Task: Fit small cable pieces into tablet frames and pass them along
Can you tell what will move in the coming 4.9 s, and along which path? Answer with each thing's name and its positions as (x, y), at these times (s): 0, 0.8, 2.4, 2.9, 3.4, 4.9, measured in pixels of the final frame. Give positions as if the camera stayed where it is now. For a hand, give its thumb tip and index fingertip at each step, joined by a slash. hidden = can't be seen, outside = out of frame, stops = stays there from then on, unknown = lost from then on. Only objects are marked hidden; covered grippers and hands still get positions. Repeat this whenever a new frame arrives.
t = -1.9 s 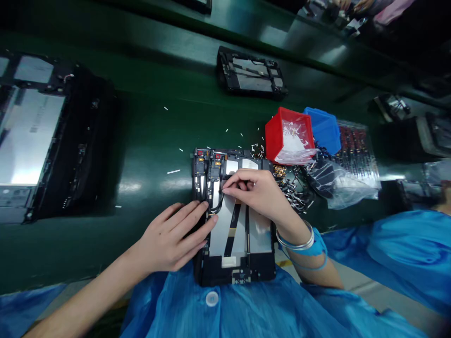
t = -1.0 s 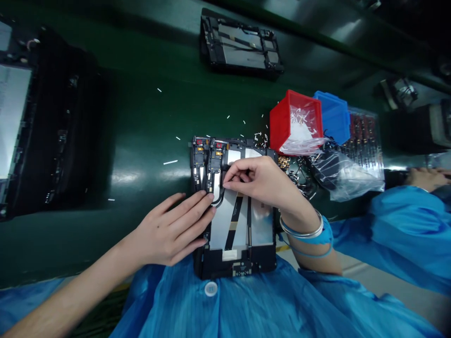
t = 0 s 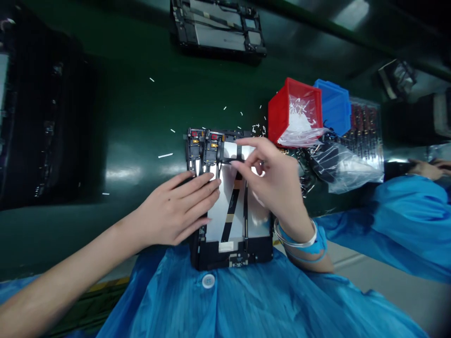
black tablet frame with silver panels: (235, 201) (242, 207) outside stops
black tablet frame with silver panels: (218, 26) (218, 26) (182, 7) outside (243, 206) (231, 202)
left hand: (211, 215)/(220, 191) (203, 266)/(193, 215) outside outside unknown
right hand: (236, 163)/(232, 151) (267, 202)/(261, 179) (285, 159)/(275, 154) (280, 157)/(265, 149) (294, 195)/(275, 165) (298, 168)/(299, 171)

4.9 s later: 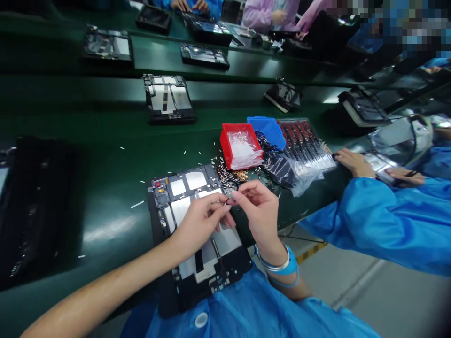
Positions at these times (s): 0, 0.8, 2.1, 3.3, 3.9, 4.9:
small black cable piece: (230, 198) (217, 192) (211, 183) (168, 223) (173, 216) (172, 212)
left hand: (236, 207)/(236, 210) (217, 201)/(226, 202) (208, 183)/(212, 193) (160, 272)/(166, 247) (160, 271)/(166, 247) (163, 264)/(177, 240)
right hand: (230, 191)/(234, 193) (222, 191)/(215, 191) (238, 161)/(230, 153) (166, 225)/(171, 222) (174, 216)/(177, 219) (176, 213)/(176, 216)

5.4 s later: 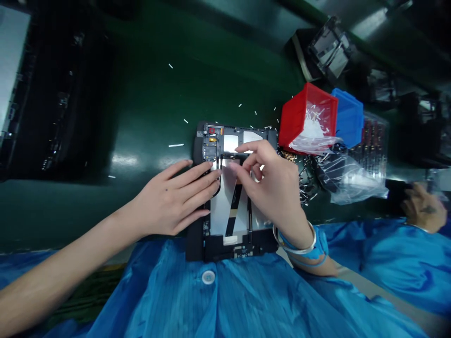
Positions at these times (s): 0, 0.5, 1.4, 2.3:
small black cable piece: (230, 156) (222, 159) (219, 161) hidden
left hand: (208, 211)/(219, 186) (198, 220)/(213, 198) (199, 217)/(211, 204) (206, 198)/(223, 182)
right hand: (234, 165)/(234, 157) (223, 161)/(225, 159) (220, 159)/(225, 160) (244, 157)/(244, 149)

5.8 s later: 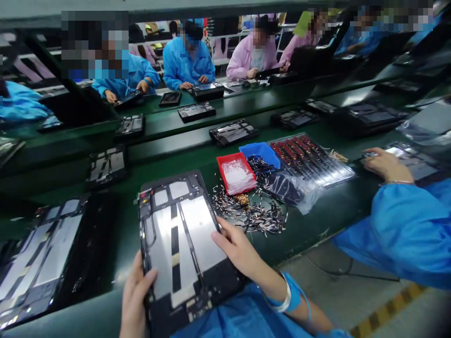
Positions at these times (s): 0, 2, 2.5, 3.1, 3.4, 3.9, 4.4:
small black cable piece: hidden hidden hidden (225, 212) (208, 212) (205, 207) (207, 206)
right hand: (211, 231)/(204, 216) (248, 194)/(246, 197) (277, 185)/(277, 186) (229, 211)/(227, 216) (214, 208)/(210, 213) (206, 208)/(201, 207) (209, 203)/(205, 206)

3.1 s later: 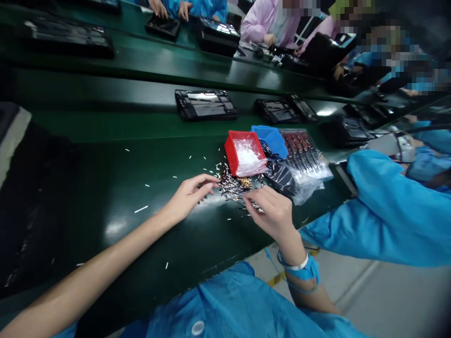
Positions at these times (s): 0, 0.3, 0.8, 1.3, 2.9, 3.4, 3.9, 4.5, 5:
black tablet frame with silver panels: (206, 104) (206, 104) (206, 104) (206, 104) (206, 104) hidden hidden (189, 212) (189, 212)
small black cable piece: (243, 196) (227, 195) (222, 187) (221, 186) (227, 175) (228, 178) (243, 170) (162, 208) (157, 198)
left hand: (214, 185)/(219, 185) (227, 200)/(221, 207) (218, 194)/(227, 188) (213, 192)/(222, 191) (171, 134)/(153, 117) unknown
right hand: (248, 196)/(244, 201) (235, 191)/(228, 196) (224, 189)/(219, 187) (227, 184)/(221, 186) (233, 177)/(227, 179) (239, 175)/(229, 174) (246, 169)/(241, 173) (162, 209)/(163, 202) (159, 200)/(158, 200)

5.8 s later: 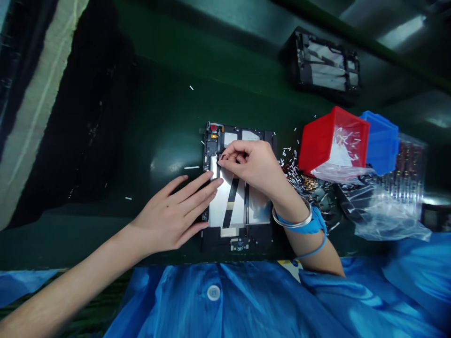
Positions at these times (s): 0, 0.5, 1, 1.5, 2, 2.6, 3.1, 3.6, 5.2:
black tablet frame with silver panels: (238, 190) (238, 190) (238, 190) (238, 190) (238, 190) (238, 190) (236, 189) (344, 23) (388, 45)
small black cable piece: (219, 160) (226, 152) hidden hidden hidden hidden hidden hidden hidden
left hand: (209, 220)/(220, 192) (215, 212)/(225, 186) (217, 202)/(229, 178) (216, 213)/(226, 186) (216, 210)/(222, 182) (220, 202)/(224, 179) (205, 240)/(204, 210) (293, 72)/(276, 27) unknown
right hand: (219, 162)/(222, 163) (228, 154)/(225, 148) (283, 193)/(279, 187) (224, 153)/(221, 153) (219, 154)/(226, 155) (221, 149)/(223, 151) (261, 211)/(268, 191) (294, 198)/(282, 173) (356, 198)/(344, 198)

